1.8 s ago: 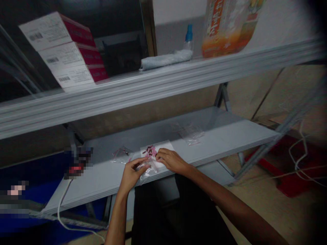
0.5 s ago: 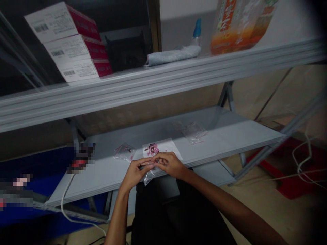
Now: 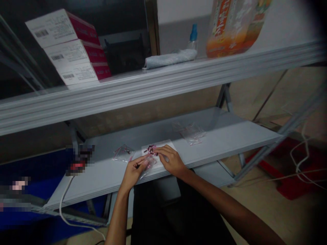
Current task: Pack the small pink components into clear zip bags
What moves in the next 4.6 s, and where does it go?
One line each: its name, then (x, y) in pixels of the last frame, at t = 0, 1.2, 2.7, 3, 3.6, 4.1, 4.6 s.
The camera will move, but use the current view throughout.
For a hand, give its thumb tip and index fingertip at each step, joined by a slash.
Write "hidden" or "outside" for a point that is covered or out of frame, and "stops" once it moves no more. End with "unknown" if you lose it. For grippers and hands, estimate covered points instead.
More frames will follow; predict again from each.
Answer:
left hand: (149, 162)/(151, 156) (151, 163)/(151, 156) (149, 162)/(148, 151) (146, 161)/(147, 151) (145, 159)/(144, 150) stops
right hand: (160, 155)/(152, 153) (159, 157)/(157, 157) (159, 158)/(157, 159) (159, 157)/(156, 158) (164, 151)/(159, 152) (163, 155)/(158, 154) (161, 155)/(160, 157)

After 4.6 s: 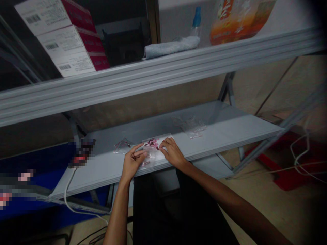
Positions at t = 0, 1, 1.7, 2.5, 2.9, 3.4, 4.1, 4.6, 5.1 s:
clear zip bag: (149, 157) (139, 154) (146, 159) (139, 152) (149, 157) (151, 160) (154, 162) (154, 164) (153, 165)
left hand: (147, 154)/(144, 144) (137, 151)/(134, 144) (146, 155)/(144, 148) (136, 150)/(130, 142) (145, 154)/(143, 146) (144, 153)/(144, 151) (148, 155)/(148, 155) (151, 158)/(151, 157) (152, 159)/(152, 158)
right hand: (161, 148)/(160, 150) (157, 154)/(150, 150) (155, 151)/(154, 152) (156, 153)/(151, 150) (155, 151)/(155, 153) (157, 150)/(158, 154) (157, 153)/(158, 155) (156, 157)/(157, 159) (155, 159)/(153, 160)

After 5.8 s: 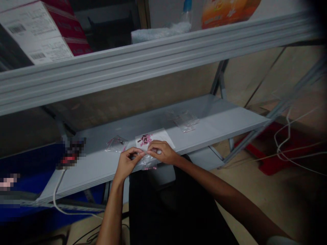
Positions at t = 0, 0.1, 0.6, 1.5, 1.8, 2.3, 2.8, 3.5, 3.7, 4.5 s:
clear zip bag: (148, 161) (147, 162) (144, 154) (118, 140) stops
clear zip bag: hidden hidden hidden (153, 135) (142, 153) (133, 149) (140, 153) (139, 151) (143, 156) (137, 149)
left hand: (144, 155)/(143, 154) (143, 154)/(141, 154) (134, 149)/(133, 150) (135, 152)/(131, 141) (139, 153)/(137, 152) (128, 147)/(126, 141) (135, 151)/(135, 149) (136, 149)/(135, 142) (141, 153)/(140, 144) (136, 151)/(131, 139)
right hand: (148, 154)/(149, 155) (147, 153)/(149, 153) (150, 146)/(148, 147) (164, 138)/(155, 136) (146, 151)/(141, 151) (151, 148)/(148, 147) (152, 145)/(150, 146) (152, 144)/(146, 146) (147, 153)/(140, 155) (152, 147)/(146, 147)

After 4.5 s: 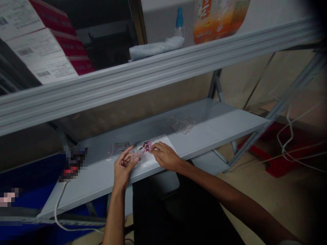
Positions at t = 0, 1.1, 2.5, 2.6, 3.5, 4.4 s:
clear zip bag: (140, 157) (146, 165) (141, 164) (141, 164) (144, 165) (144, 165)
left hand: (139, 159)/(133, 147) (147, 162)/(145, 152) (140, 157)/(137, 150) (140, 157)/(137, 150) (143, 159)/(141, 150) (143, 159)/(141, 150)

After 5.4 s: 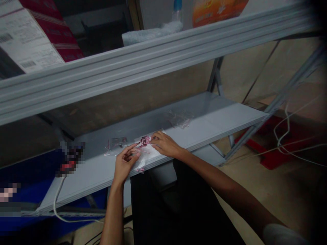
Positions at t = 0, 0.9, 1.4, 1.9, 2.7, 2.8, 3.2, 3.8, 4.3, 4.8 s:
clear zip bag: (142, 159) (141, 158) (146, 161) (146, 163) (146, 164) (145, 165) (146, 158) (115, 151) (111, 146) (111, 146)
clear zip bag: hidden hidden hidden hidden hidden hidden (172, 121) (170, 120) (137, 150) (116, 150)
left hand: (140, 155)/(137, 144) (138, 154)/(134, 143) (137, 152)/(137, 153) (140, 154)/(139, 155) (144, 157)/(143, 156) (142, 155)/(141, 155) (139, 154)/(138, 154) (115, 153)/(105, 151) (132, 151)/(132, 152) (119, 150)/(116, 143)
right hand: (152, 146)/(149, 144) (146, 151)/(147, 153) (148, 150)/(150, 152) (147, 153)/(148, 154) (145, 155)/(147, 157) (146, 154)/(147, 155) (149, 146)/(150, 149) (182, 125)/(178, 123) (148, 150)/(144, 144) (137, 144)/(136, 145)

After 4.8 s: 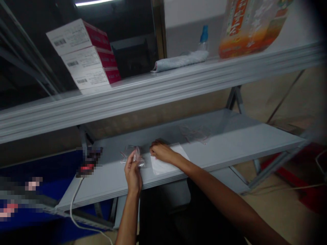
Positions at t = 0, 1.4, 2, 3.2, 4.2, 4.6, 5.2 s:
clear zip bag: (138, 158) (153, 165) (151, 165) (154, 167) (154, 166) (156, 169) (154, 167)
left hand: (138, 159)/(136, 151) (154, 164)/(150, 154) (153, 163)/(149, 152) (152, 160)/(151, 155) (152, 161)/(150, 153) (153, 163)/(152, 154) (151, 161)/(150, 153)
right hand: (153, 154)/(153, 156) (165, 149)/(162, 149) (164, 154)/(162, 153) (160, 156)/(156, 158) (165, 154)/(165, 156) (159, 157)/(157, 161) (163, 152)/(159, 150)

